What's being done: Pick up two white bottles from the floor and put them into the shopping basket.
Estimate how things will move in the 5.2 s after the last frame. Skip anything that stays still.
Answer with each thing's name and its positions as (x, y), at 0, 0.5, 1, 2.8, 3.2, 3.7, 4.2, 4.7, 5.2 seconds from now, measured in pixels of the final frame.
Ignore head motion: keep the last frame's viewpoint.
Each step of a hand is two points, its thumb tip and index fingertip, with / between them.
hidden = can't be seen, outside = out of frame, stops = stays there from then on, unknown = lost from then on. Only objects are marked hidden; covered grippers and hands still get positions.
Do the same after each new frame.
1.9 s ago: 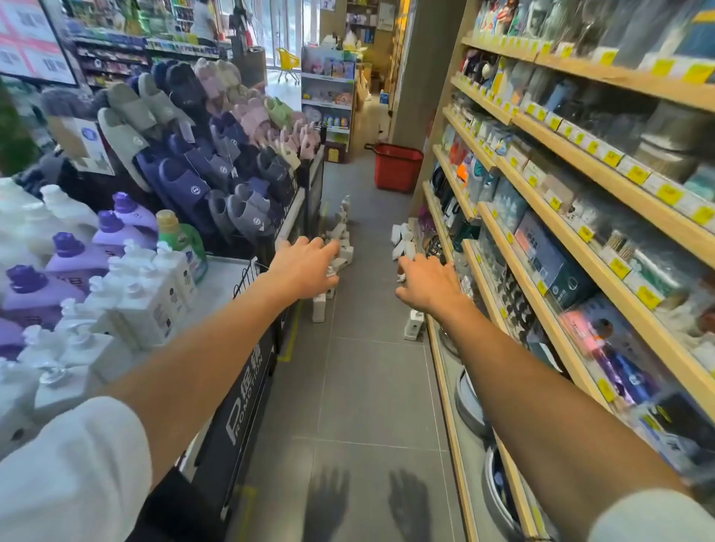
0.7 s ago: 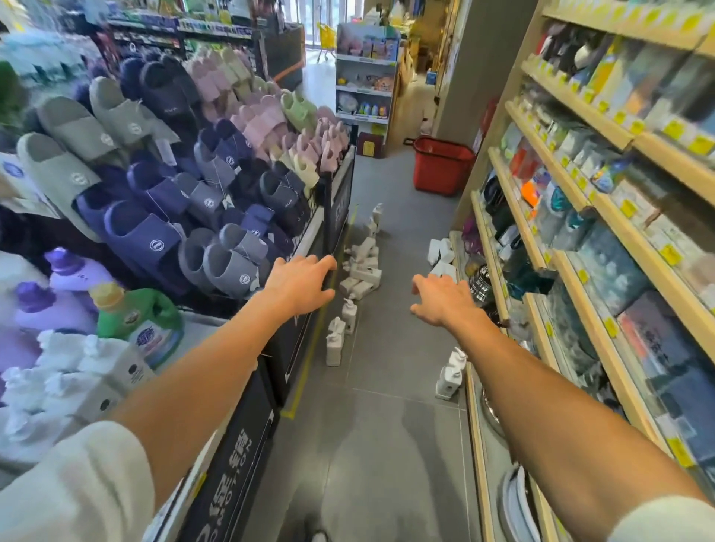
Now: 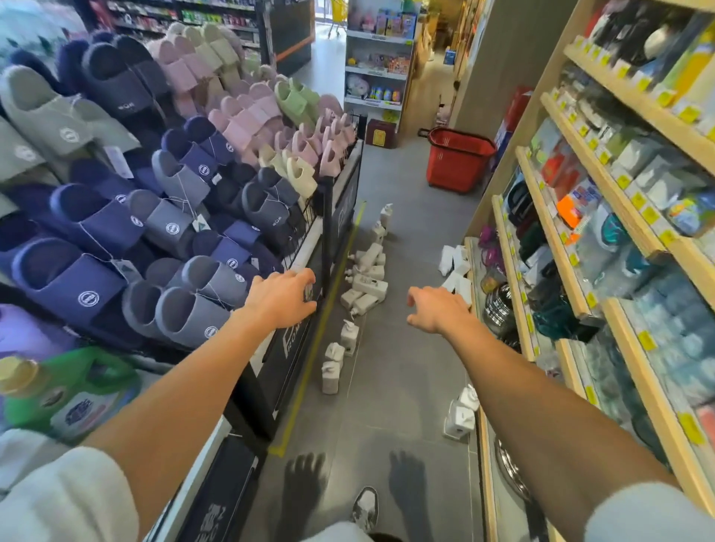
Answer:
white pump bottle: (331, 378) (331, 378) (331, 378) (328, 388) (331, 359) (345, 253) (321, 233) (255, 329) outside
white pump bottle: (334, 355) (334, 355) (334, 355) (336, 361) (349, 338) (370, 239) (351, 207) (275, 271) outside
left hand: (316, 300)/(311, 278) (330, 265)/(325, 251) (329, 261)/(324, 255) (328, 369)/(330, 377) (340, 339)/(327, 348) (347, 238)/(338, 239) (327, 220)/(304, 214) (271, 302)/(215, 331) outside
right hand: (411, 315)/(412, 302) (388, 283)/(390, 278) (374, 274)/(374, 273) (327, 354)/(330, 358) (346, 336)/(350, 337) (367, 240)/(372, 240) (353, 212)/(344, 202) (286, 281)/(242, 260) outside

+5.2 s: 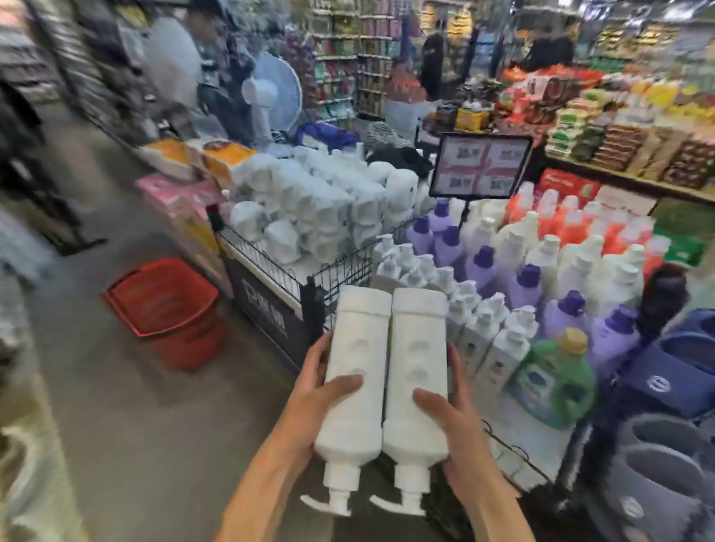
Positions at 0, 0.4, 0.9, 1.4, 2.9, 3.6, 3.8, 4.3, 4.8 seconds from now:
white pump bottle: (354, 382) (260, 309) (153, 296) (77, 253) (83, 242) (161, 300) (168, 316) (160, 315) (154, 309)
white pump bottle: (416, 384) (319, 312) (229, 283) (153, 250) (129, 247) (186, 309) (191, 325) (183, 322) (183, 325)
left hand: (368, 384)/(342, 335) (276, 313)/(240, 283) (173, 300)/(122, 279) (95, 258)/(51, 244) (89, 237)/(81, 241) (165, 291)/(160, 302) (173, 308)/(166, 317) (171, 313)/(171, 313) (141, 249)/(143, 246)
right hand: (411, 395)/(439, 341) (311, 318)/(331, 269) (219, 283)/(227, 242) (133, 244)/(155, 217) (113, 237)/(120, 224) (169, 297)/(183, 298) (175, 313)/(189, 314) (177, 312)/(184, 312) (151, 251)/(159, 250)

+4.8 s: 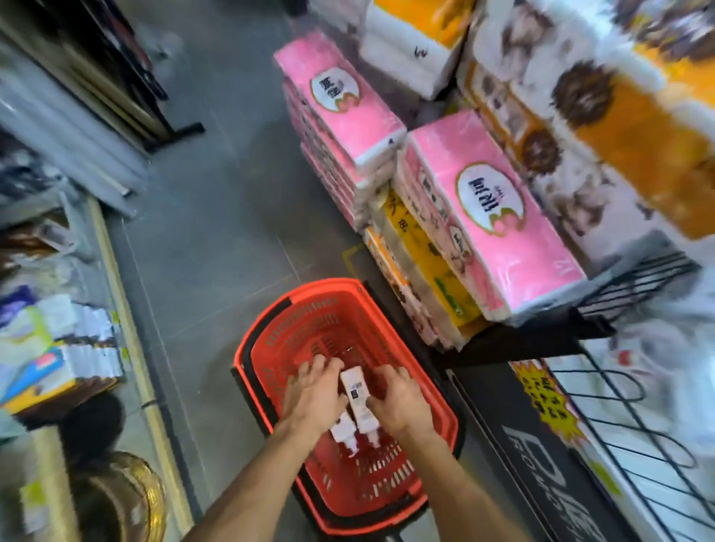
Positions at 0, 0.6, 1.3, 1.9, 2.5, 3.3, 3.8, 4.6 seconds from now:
left hand: (347, 392)/(342, 361) (456, 474)/(481, 401) unknown
right hand: (368, 398)/(377, 372) (525, 531)/(555, 471) unknown

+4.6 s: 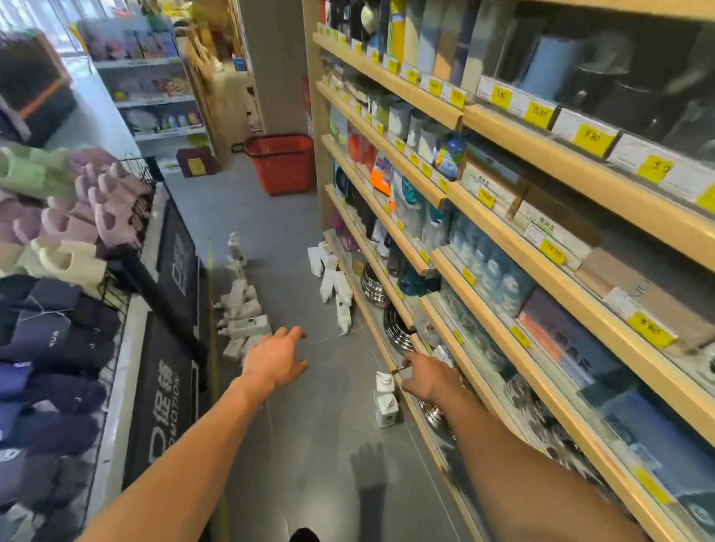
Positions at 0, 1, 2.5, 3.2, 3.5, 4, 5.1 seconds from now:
white pump bottle: (384, 386) (384, 386) (383, 380) (368, 396) (361, 403) (345, 356) (471, 500)
white pump bottle: (385, 410) (385, 410) (385, 410) (378, 414) (375, 416) (370, 349) outside
left hand: (307, 360)/(303, 332) (365, 287)/(368, 274) (390, 365)/(384, 372) unknown
right hand: (404, 383)/(402, 361) (411, 328)/(416, 325) (396, 399)/(395, 408) unknown

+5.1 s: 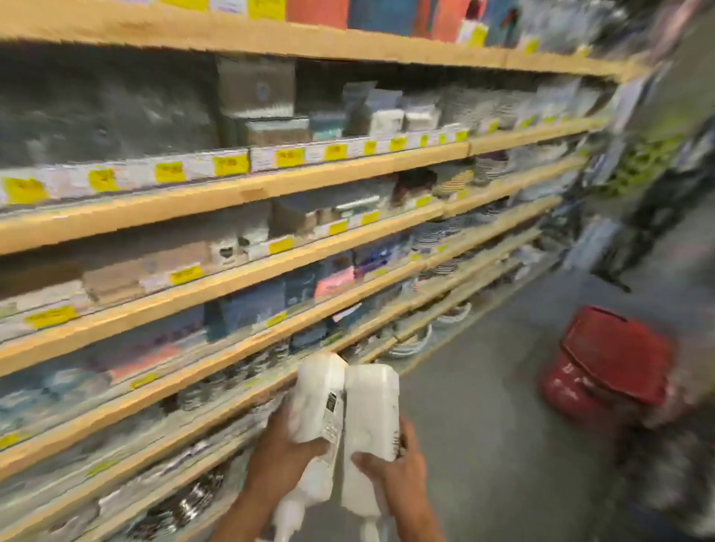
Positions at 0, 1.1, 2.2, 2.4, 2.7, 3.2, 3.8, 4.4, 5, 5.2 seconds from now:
white pump bottle: (315, 430) (502, 345) (565, 280) (578, 273) (595, 271) (618, 271) (621, 258) (629, 274) (604, 317) (602, 335)
white pump bottle: (371, 441) (569, 371) (630, 290) (638, 278) (651, 274) (683, 274) (673, 260) (677, 280) (639, 329) (620, 346)
left hand: (332, 448)/(293, 391) (522, 345)/(511, 307) (584, 272)/(579, 253) (594, 264)/(589, 248) (612, 262)/(606, 249) (637, 260)/(634, 247) (639, 244)/(634, 237) (654, 258)/(652, 251) (637, 303)/(632, 297) (630, 320)/(624, 316)
right hand: (352, 471)/(382, 424) (544, 367)/(597, 377) (611, 290)/(649, 297) (623, 281)/(659, 287) (635, 278)/(672, 283) (667, 274)/(701, 283) (660, 263)/(686, 271) (669, 275)/(689, 290) (641, 316)/(653, 333) (626, 330)/(628, 351)

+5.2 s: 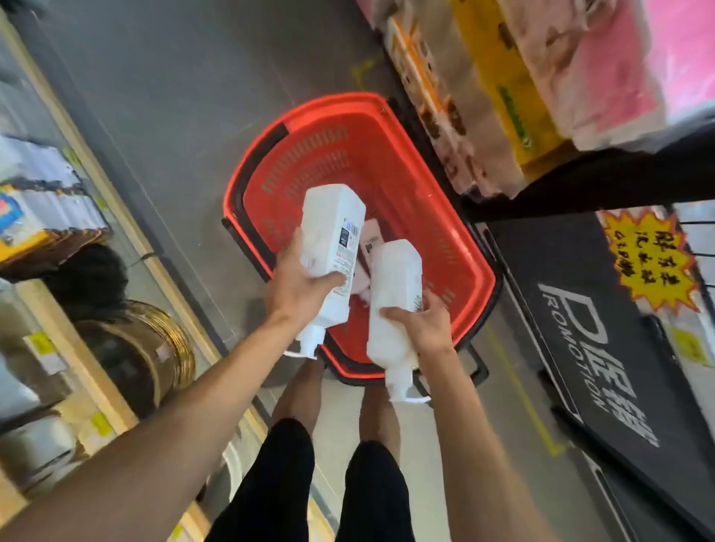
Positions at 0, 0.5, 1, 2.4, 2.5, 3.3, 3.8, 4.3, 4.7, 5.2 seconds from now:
white pump bottle: (331, 257) (351, 252) (345, 210) outside outside hidden hidden hidden hidden hidden
white pump bottle: (394, 306) (387, 272) (393, 258) outside outside hidden hidden hidden hidden hidden
left hand: (347, 278)/(310, 230) (369, 251)/(344, 236) (373, 247)/(371, 229) outside outside outside outside outside outside outside
right hand: (375, 310)/(410, 296) (371, 277)/(394, 263) (393, 261)/(400, 248) outside outside outside outside outside outside outside

